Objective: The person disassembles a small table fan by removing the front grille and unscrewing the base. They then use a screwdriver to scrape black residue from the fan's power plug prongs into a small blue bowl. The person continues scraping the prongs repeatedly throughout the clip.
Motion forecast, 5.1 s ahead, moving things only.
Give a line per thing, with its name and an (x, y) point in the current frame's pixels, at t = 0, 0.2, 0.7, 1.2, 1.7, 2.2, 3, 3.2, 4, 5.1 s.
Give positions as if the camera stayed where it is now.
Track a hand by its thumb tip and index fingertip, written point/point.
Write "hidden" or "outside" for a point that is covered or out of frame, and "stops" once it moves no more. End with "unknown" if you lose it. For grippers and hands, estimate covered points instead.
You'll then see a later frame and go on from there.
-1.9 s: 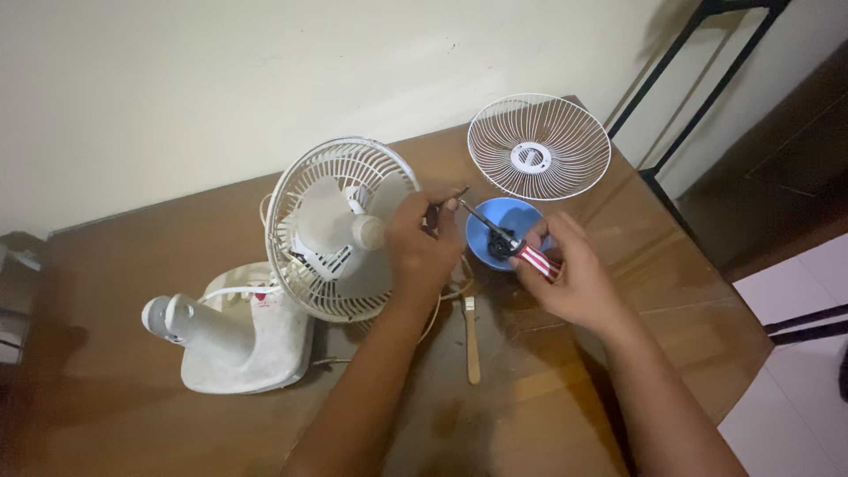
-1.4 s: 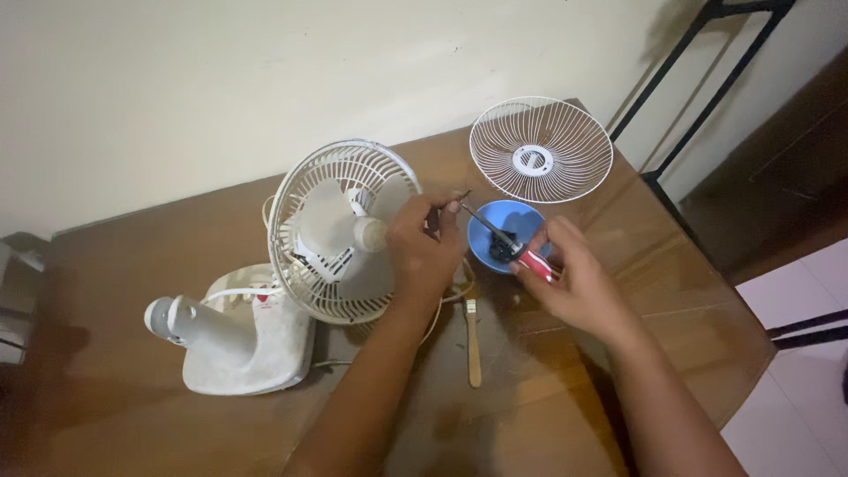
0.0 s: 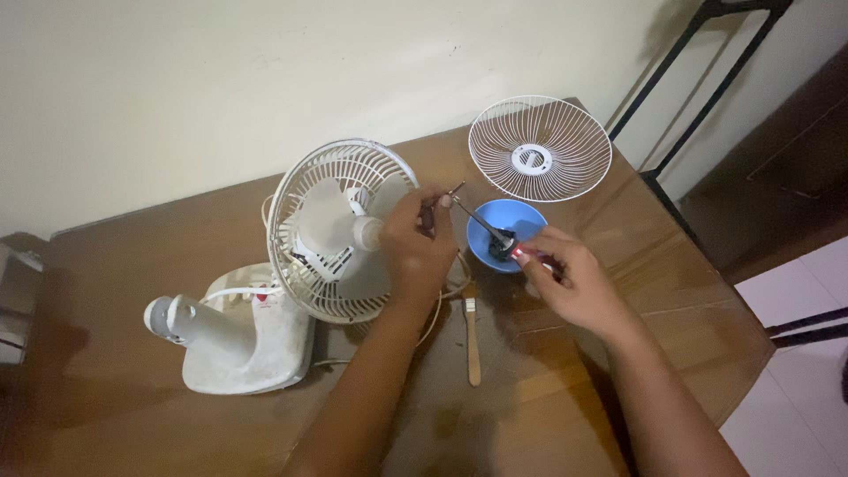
screwdriver with stars-and-stripes handle: (511, 246) (512, 246) (514, 245) (518, 247) (524, 251) (520, 251) (524, 251) (532, 255) (544, 251) (545, 245)
fan power plug with cord: (435, 209) (434, 209) (434, 210) (439, 211) (448, 212) (440, 212) (442, 212) (451, 215) (466, 214) (463, 210)
left hand: (446, 198)/(441, 192) (446, 199)/(443, 192) (447, 200)/(442, 193) (452, 201)/(449, 195) (465, 205)/(457, 197) (456, 199)/(449, 197) (457, 201)/(452, 199) (466, 206)/(459, 204) (481, 204)/(475, 204) (481, 198)/(473, 199)
right hand: (517, 258)/(511, 256) (516, 265)/(523, 257) (520, 258)/(524, 252) (523, 260)/(523, 255) (523, 265)/(541, 257) (519, 270)/(533, 266) (525, 270)/(531, 264) (525, 271)/(541, 261) (536, 265)/(556, 256) (550, 261)/(555, 259)

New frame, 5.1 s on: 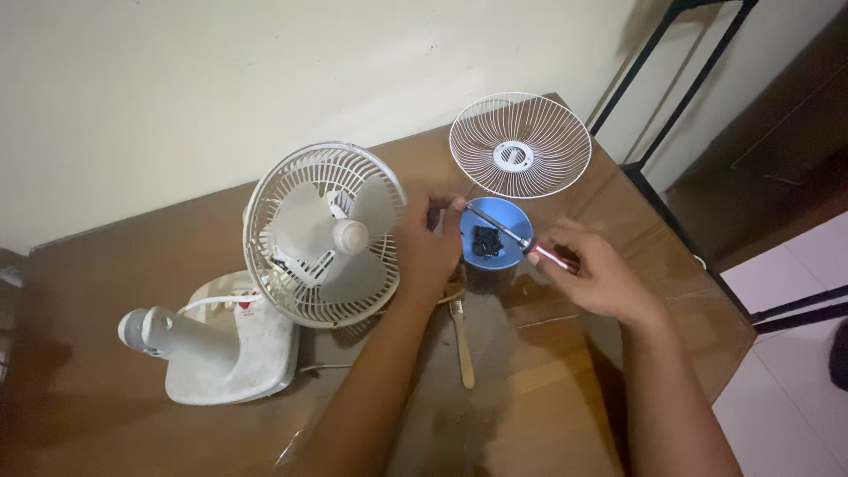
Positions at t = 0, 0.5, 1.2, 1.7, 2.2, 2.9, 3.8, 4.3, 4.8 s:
screwdriver with stars-and-stripes handle: (527, 245) (532, 242) (543, 207) (551, 207) (553, 210) (559, 217) (556, 221) (572, 214) (580, 207)
fan power plug with cord: (444, 213) (441, 212) (440, 208) (443, 211) (449, 216) (454, 220) (454, 220) (466, 221) (473, 222)
left hand: (462, 201)/(454, 203) (457, 199)/(452, 198) (449, 197)/(444, 202) (456, 196)/(452, 201) (459, 201)/(460, 205) (467, 205)/(467, 208) (468, 205)/(464, 207) (477, 213)/(470, 211) (476, 221)/(473, 215)
right hand: (533, 261)/(538, 259) (542, 256)/(541, 252) (585, 213)/(593, 203) (595, 201)/(605, 196) (593, 207)/(600, 202) (599, 214)/(608, 201) (590, 209)/(590, 215) (617, 205)/(618, 208) (624, 200)/(625, 203)

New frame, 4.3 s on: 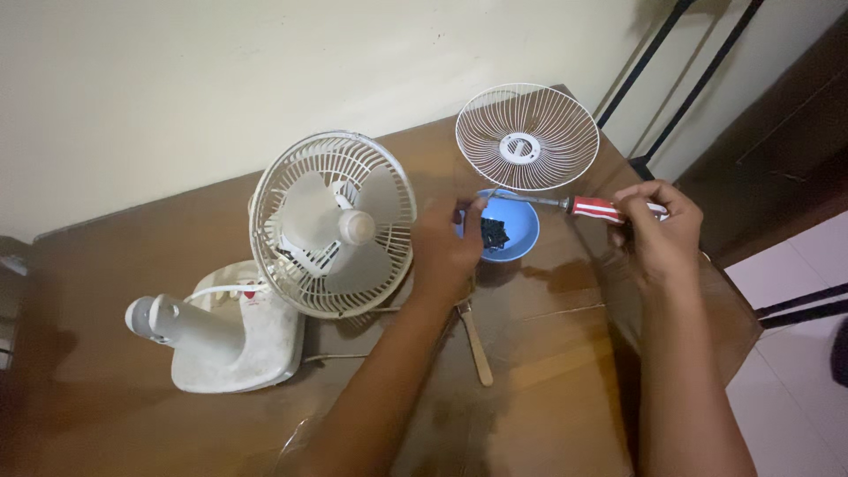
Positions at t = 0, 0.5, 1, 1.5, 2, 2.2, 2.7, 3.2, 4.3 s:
screwdriver with stars-and-stripes handle: (576, 205) (584, 198) (582, 199) (562, 209) stops
fan power plug with cord: (469, 212) (477, 213) (476, 213) (458, 210) stops
left hand: (481, 204)/(473, 201) (480, 212)/(476, 206) (477, 209)/(470, 206) (468, 197)/(461, 204) (465, 195)/(460, 200) (464, 194)/(457, 201) (466, 195)/(460, 200) (461, 194)/(453, 201) (468, 196)/(463, 201)
right hand: (622, 196)/(622, 199) (629, 191)/(630, 194) (629, 191)/(629, 196) (606, 200)/(608, 202) (599, 198)/(604, 203) (599, 196)/(607, 201) (598, 191)/(601, 201) (591, 209)/(610, 190) (597, 202)/(607, 195)

